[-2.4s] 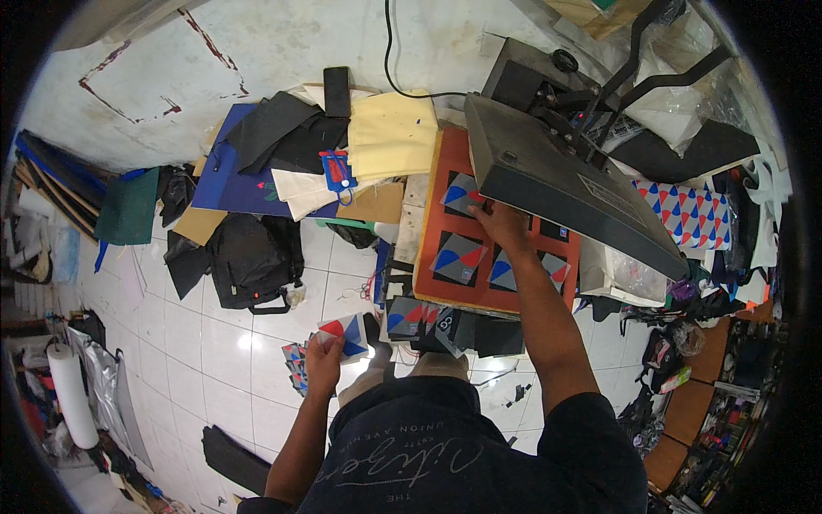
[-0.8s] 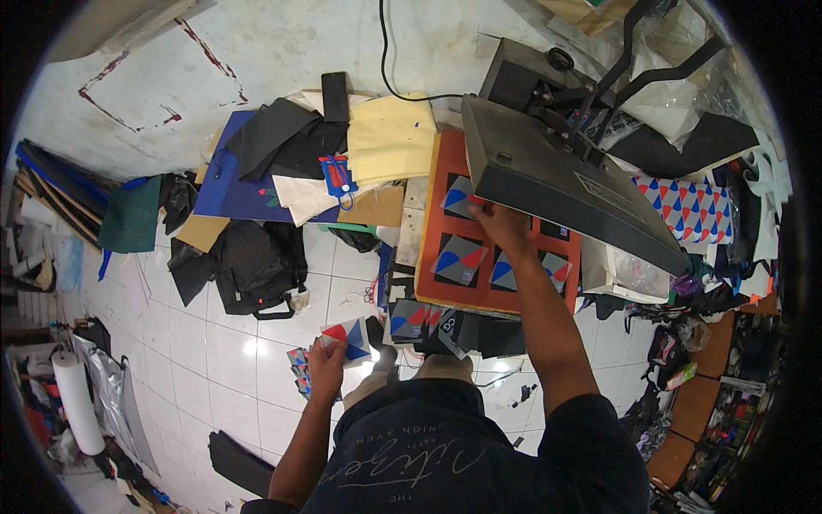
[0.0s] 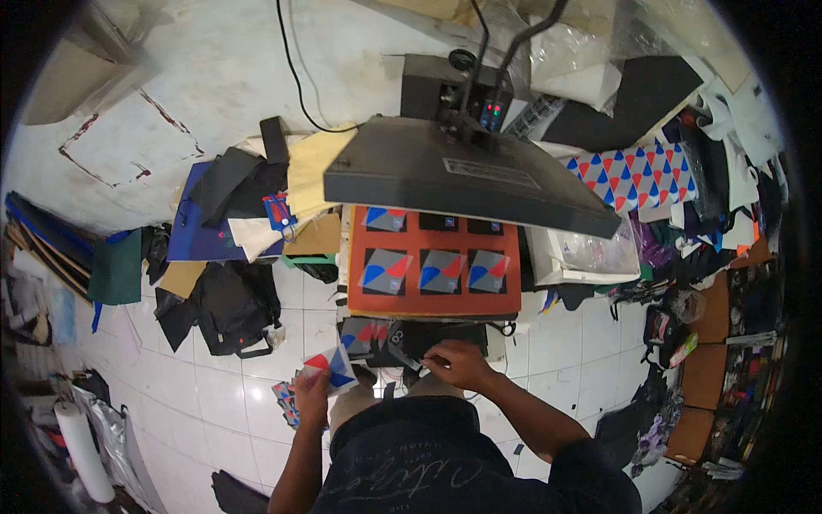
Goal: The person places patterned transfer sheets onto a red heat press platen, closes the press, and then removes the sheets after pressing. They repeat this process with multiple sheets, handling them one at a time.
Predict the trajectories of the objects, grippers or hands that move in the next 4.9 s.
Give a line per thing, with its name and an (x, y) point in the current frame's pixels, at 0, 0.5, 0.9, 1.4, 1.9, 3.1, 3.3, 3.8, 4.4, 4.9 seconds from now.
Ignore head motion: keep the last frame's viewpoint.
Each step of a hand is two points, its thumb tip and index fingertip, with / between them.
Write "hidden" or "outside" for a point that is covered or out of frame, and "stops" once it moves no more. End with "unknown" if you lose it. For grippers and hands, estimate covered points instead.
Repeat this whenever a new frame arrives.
red and blue transfer sheet: (330, 369) (358, 380) (376, 418) (405, 407) (464, 380) (419, 351) (422, 341) (439, 211) (434, 215) (434, 216)
red and blue transfer sheet: hidden hidden hidden hidden hidden (391, 345) (387, 339) (368, 360) stops
left hand: (328, 371)/(326, 365) (358, 384)/(357, 376) (373, 423)/(371, 413) (398, 412)/(399, 400) (456, 384)/(452, 373) (403, 350)/(402, 342) (390, 345)/(390, 337) (358, 367)/(356, 359) stops
right hand: (426, 364)/(430, 357) (418, 391)/(421, 382) (399, 431)/(406, 402) (418, 412)/(420, 398) (485, 377)/(483, 368) (425, 331)/(431, 325) (438, 314)/(442, 312) (461, 196)/(466, 197) (448, 218)/(459, 206) (449, 220)/(460, 205)

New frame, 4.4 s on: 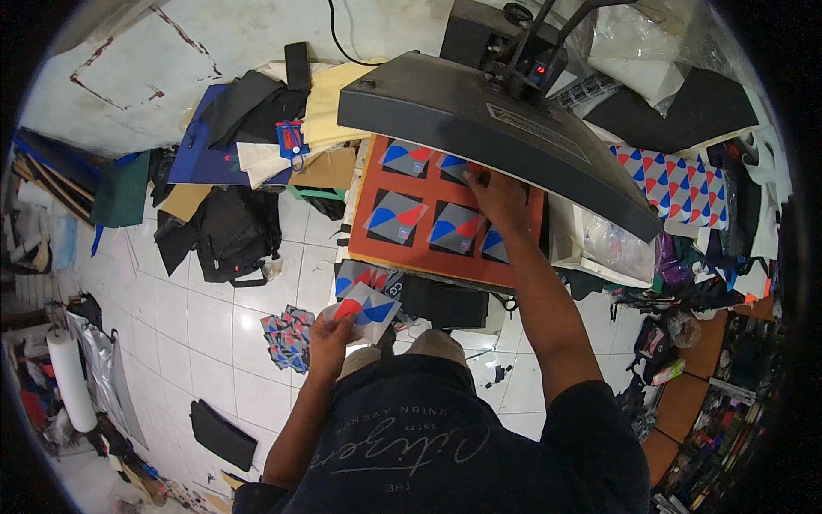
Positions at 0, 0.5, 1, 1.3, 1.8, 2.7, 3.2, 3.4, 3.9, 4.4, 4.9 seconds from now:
red and blue transfer sheet: (363, 311) (363, 315) (362, 315) (361, 314) (361, 315) (357, 318) (358, 318) (357, 318) (357, 320) (357, 320) (392, 293)
left hand: (352, 316)/(353, 308) (352, 319)/(352, 312) (349, 319)/(350, 311) (350, 319)/(350, 311) (350, 320)/(349, 313) (347, 322)/(347, 315) (346, 322)/(346, 315) (347, 323)/(346, 316) (347, 324)/(346, 316) (346, 325)/(346, 317) (378, 299)/(375, 287)
right hand: (474, 173)/(488, 163) (473, 175)/(488, 162) (491, 175)/(504, 163) (475, 177)/(490, 164) (471, 175)/(487, 163) (473, 179)/(492, 167) (472, 180)/(490, 167) (472, 180)/(489, 165) (472, 181)/(488, 165) (475, 177)/(492, 165) (421, 294)/(422, 285)

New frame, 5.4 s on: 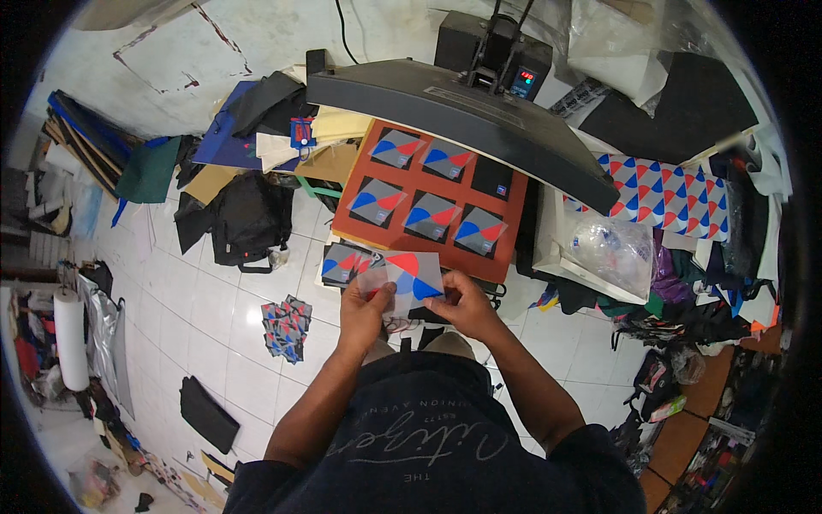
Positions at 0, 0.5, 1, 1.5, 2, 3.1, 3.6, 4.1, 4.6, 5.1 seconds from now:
red and blue transfer sheet: (414, 279) (443, 307) (493, 178) (489, 182) stops
translucent transfer sheet with blue patch: (375, 283) (403, 303) (368, 327) (370, 315) (364, 319) stops
left hand: (393, 287)/(389, 278) (410, 305)/(408, 295) (370, 322)/(365, 312) (372, 313)/(370, 305) (367, 318)/(363, 308) stops
right hand: (431, 296)/(438, 281) (460, 284)/(459, 280) (513, 171)/(520, 169) (495, 182)/(512, 172) (495, 192)/(511, 181) (497, 191)/(512, 179) (496, 190)/(512, 180) (501, 191)/(515, 179) (500, 193)/(514, 186) (501, 193)/(514, 187)

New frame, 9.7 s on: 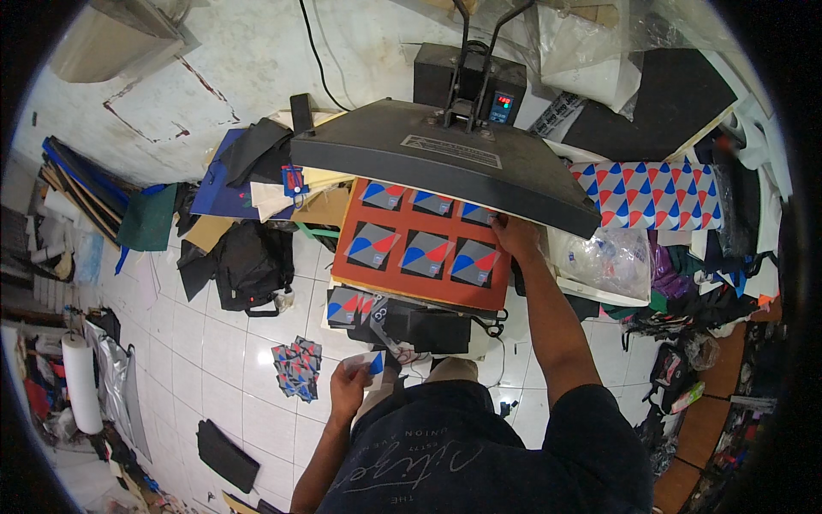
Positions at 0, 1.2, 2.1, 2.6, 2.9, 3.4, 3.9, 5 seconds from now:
translucent transfer sheet with blue patch: (365, 369) (434, 359) (614, 268) hidden hidden hidden hidden hidden
heat press lid with lever handle: (448, 161) (448, 161) (448, 161) (448, 161) (450, 153) (441, 193) (431, 219) (440, 213)
left hand: (366, 368)/(363, 359) (426, 362)/(426, 351) (337, 416)/(336, 413) (349, 405)/(347, 401) (354, 418)/(353, 415) (330, 414)/(332, 415) (322, 368)/(323, 368) (351, 424)/(350, 425)
right hand: (494, 220)/(505, 210) (453, 365)/(455, 355) (641, 265)/(646, 272) outside outside outside (412, 289)/(426, 277) (395, 261)/(428, 264)

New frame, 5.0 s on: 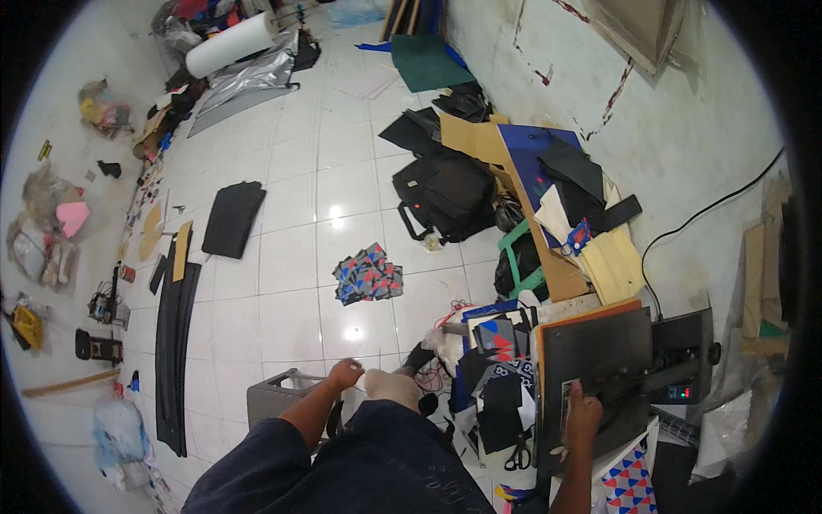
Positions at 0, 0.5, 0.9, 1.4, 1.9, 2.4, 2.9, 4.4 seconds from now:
left hand: (364, 370)/(358, 366) (334, 413)/(333, 415) (329, 389)/(328, 388) (98, 465)/(104, 456) (132, 505)/(130, 486) (105, 484)/(102, 462) (105, 482)/(99, 457) (349, 351)/(346, 349)
right hand: (577, 383)/(576, 406) (568, 401)/(589, 396) (578, 395)/(602, 385) (575, 404)/(594, 399) (572, 401)/(592, 401) (572, 403)/(591, 401) (573, 400)/(592, 399) (570, 402)/(588, 405)

